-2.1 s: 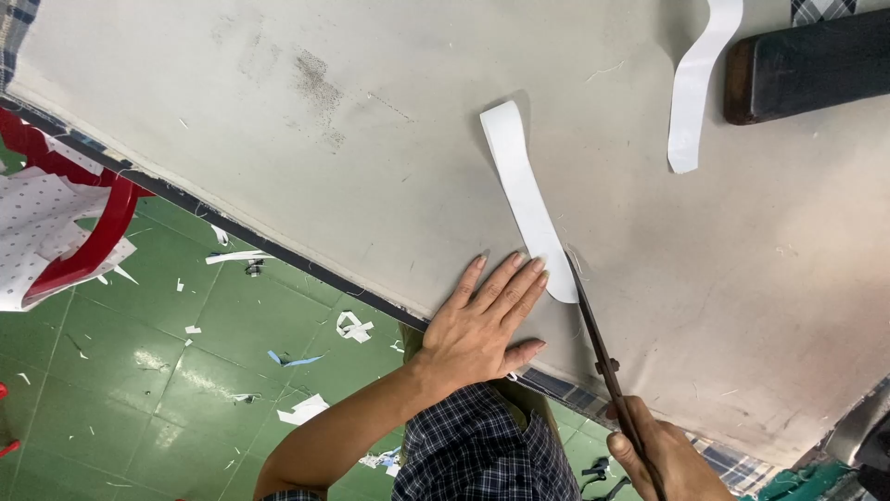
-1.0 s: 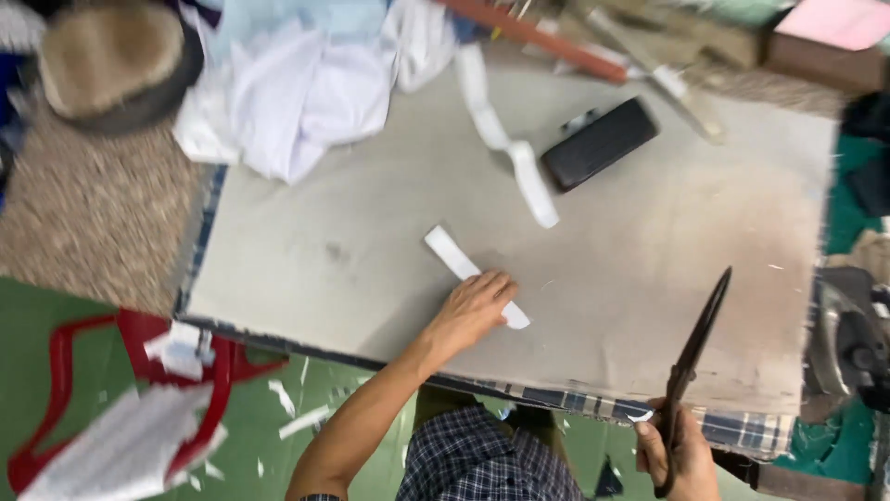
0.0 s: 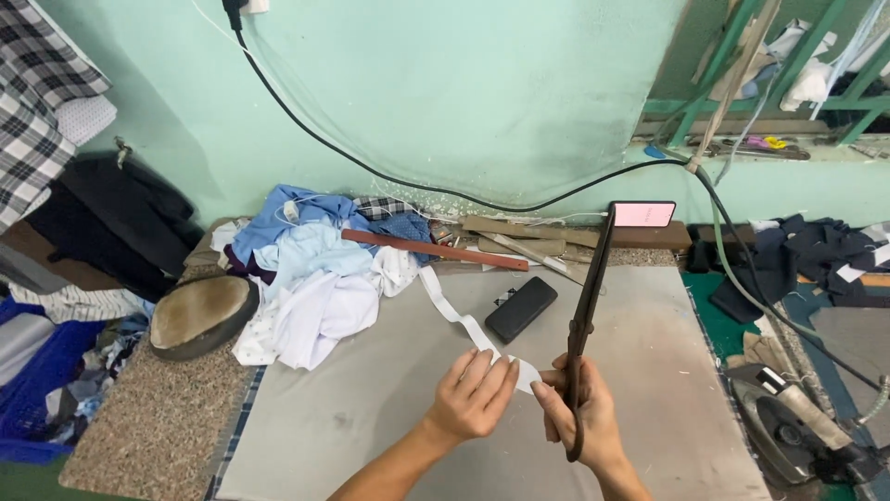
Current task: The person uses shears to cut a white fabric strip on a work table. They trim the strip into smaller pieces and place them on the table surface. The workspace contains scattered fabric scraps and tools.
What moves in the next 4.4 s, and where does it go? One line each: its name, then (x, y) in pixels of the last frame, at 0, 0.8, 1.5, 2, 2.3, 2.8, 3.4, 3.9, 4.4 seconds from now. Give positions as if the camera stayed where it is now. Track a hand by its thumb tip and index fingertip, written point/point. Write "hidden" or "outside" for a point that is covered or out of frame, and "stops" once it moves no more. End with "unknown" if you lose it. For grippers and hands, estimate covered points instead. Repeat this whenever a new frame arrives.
large dark tailor's shears: (581, 328) (556, 313) (570, 310) (513, 349) (498, 356) stops
white fabric strip: (509, 367) (476, 355) (469, 350) (437, 286) (441, 297) (441, 302) stops
left hand: (509, 372)/(514, 366) (487, 356)/(507, 325) (507, 347)/(510, 347) (466, 279)/(475, 267) (466, 287)/(466, 290) (465, 295)/(463, 302) (460, 294)/(461, 295) (460, 297)/(458, 299) (461, 298)/(455, 300)
right hand: (539, 385)/(554, 371) (510, 370)/(534, 349) (518, 361)/(543, 342) (507, 406)/(496, 371) (500, 409)/(479, 386) (492, 419)/(489, 403) (476, 412)/(479, 385) (477, 411)/(484, 396) (478, 413)/(485, 396)

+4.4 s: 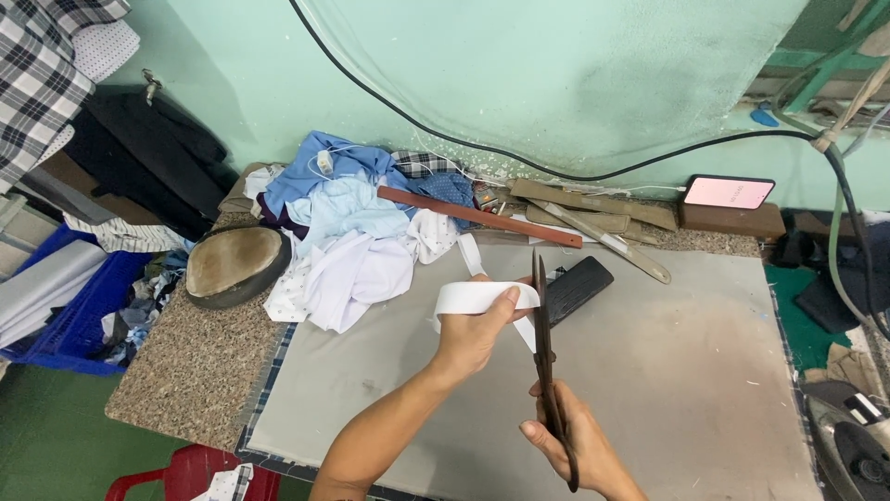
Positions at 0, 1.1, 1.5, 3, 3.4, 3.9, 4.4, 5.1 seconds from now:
left hand: (515, 292)/(506, 293) (513, 294)/(504, 295) (511, 294)/(504, 296) (510, 294)/(500, 300) (509, 295)/(500, 304) (507, 295)/(496, 306) stops
right hand: (523, 424)/(529, 400) (530, 426)/(532, 402) (530, 427)/(533, 403) (532, 424)/(539, 406) (534, 424)/(541, 406) (536, 422)/(544, 406) (539, 421)/(548, 407) (545, 421)/(553, 408)

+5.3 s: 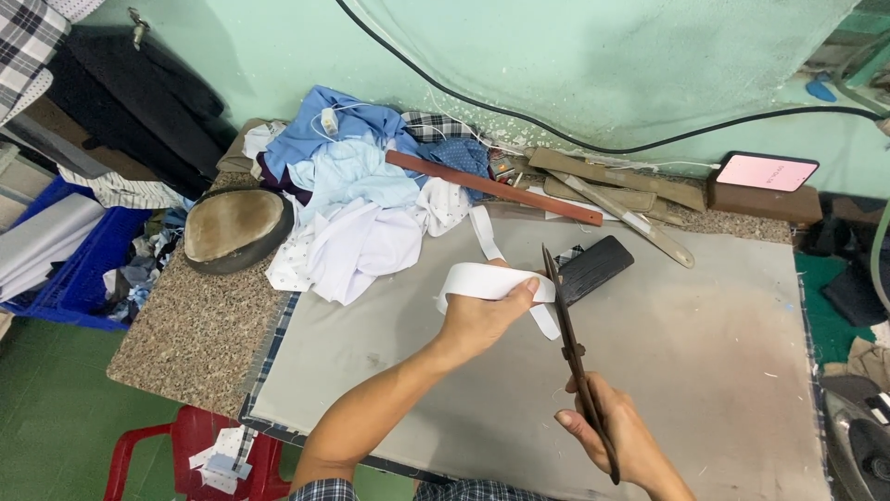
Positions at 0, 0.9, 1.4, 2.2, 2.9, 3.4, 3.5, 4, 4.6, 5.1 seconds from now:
large dark tailor's shears: (573, 352) (650, 363) (642, 351) (778, 325) (629, 321) (666, 339) (668, 336) (674, 337) (572, 370) (567, 369)
white fabric strip: (491, 281) (474, 240) stops
long white fabric strip: (491, 252) (491, 252) (537, 267) (635, 401) (530, 379) (595, 425) (605, 427) (621, 442) (515, 308) (536, 332)
left hand: (534, 283)/(516, 292) (537, 303)/(531, 302) (551, 341)/(557, 323) (513, 368)/(531, 332) (539, 387)/(576, 333) (570, 371)/(563, 375) (572, 370)/(564, 377) (578, 372)/(573, 376) (545, 278)/(558, 252) (548, 298)/(548, 299)
right hand: (560, 412)/(569, 397) (619, 400)/(626, 401) (606, 389)/(621, 381) (669, 358)/(711, 352) (568, 369)/(589, 357) (588, 381)/(617, 375) (588, 380)/(617, 372) (594, 380)/(623, 367) (563, 443)/(543, 393) (553, 430)/(544, 410)

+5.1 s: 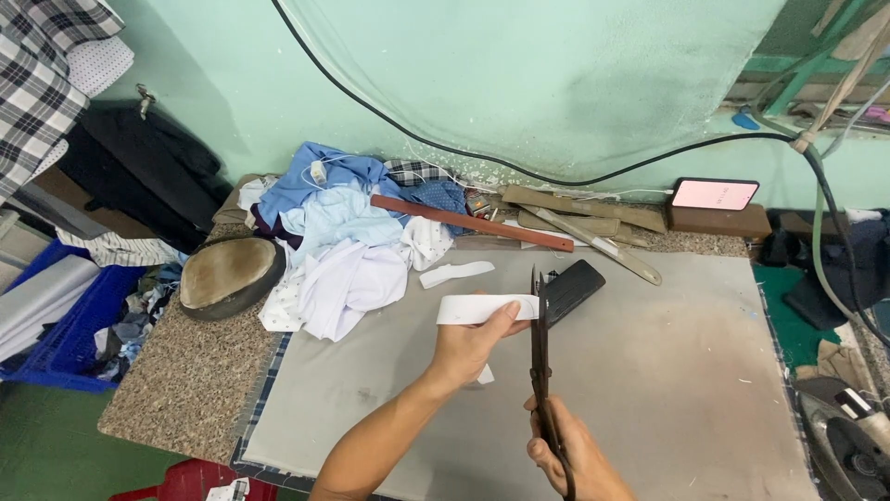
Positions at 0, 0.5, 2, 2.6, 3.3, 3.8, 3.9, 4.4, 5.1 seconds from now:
right hand: (529, 432)/(523, 417) (528, 427)/(525, 423) (513, 426)/(521, 396) (513, 427)/(523, 401) (514, 423)/(523, 402) (512, 428)/(522, 398) (513, 426)/(523, 401) (515, 423)/(525, 404) (518, 423)/(528, 407)

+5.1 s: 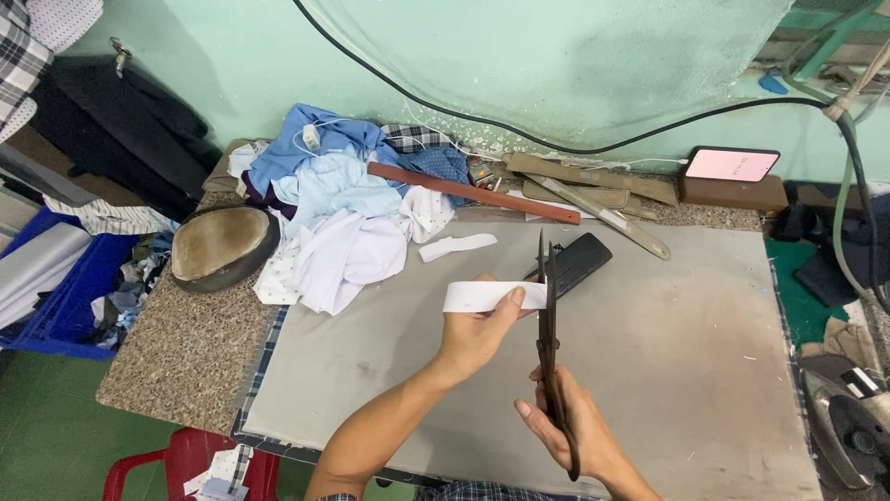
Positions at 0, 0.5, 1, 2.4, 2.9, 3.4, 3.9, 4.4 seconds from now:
right hand: (521, 405)/(532, 388) (522, 403)/(533, 388) (523, 400)/(534, 387) (533, 402)/(542, 391) (536, 403)/(547, 391) (540, 402)/(549, 392) (545, 404)/(553, 392) (548, 405)/(557, 395)

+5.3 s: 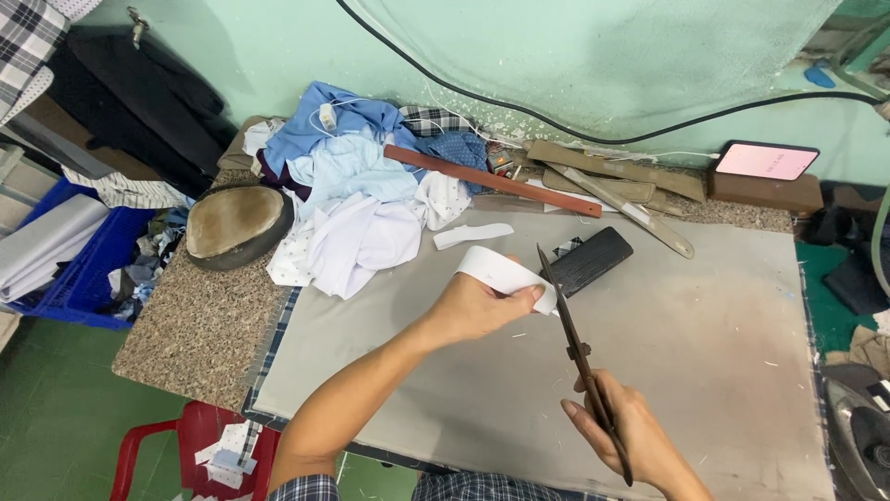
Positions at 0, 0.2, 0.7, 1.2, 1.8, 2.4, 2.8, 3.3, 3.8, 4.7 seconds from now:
large dark tailor's shears: (578, 354) (580, 353) (580, 354) (580, 356) (579, 358) (578, 358) (577, 358) (577, 359) (577, 358) (614, 318)
long white fabric strip: (502, 271) (502, 272) (502, 270) (502, 269) (503, 268) (504, 268) (506, 268) (506, 268) (507, 267) (509, 306)
left hand: (538, 291)/(522, 299) (539, 291)/(522, 299) (540, 293)/(523, 296) (539, 294)/(521, 301) (532, 295)/(525, 311) (532, 297)/(529, 308) (531, 295)/(526, 309) (531, 298)/(526, 310) (532, 297)/(530, 310) (554, 339)/(554, 335)
right hand: (569, 406)/(578, 398) (570, 406)/(579, 399) (572, 409)/(582, 400) (574, 409)/(584, 403) (575, 412)/(585, 405) (574, 413)/(586, 406) (575, 413)/(588, 408) (575, 413)/(588, 409) (574, 413)/(586, 409) (558, 348)/(582, 342)

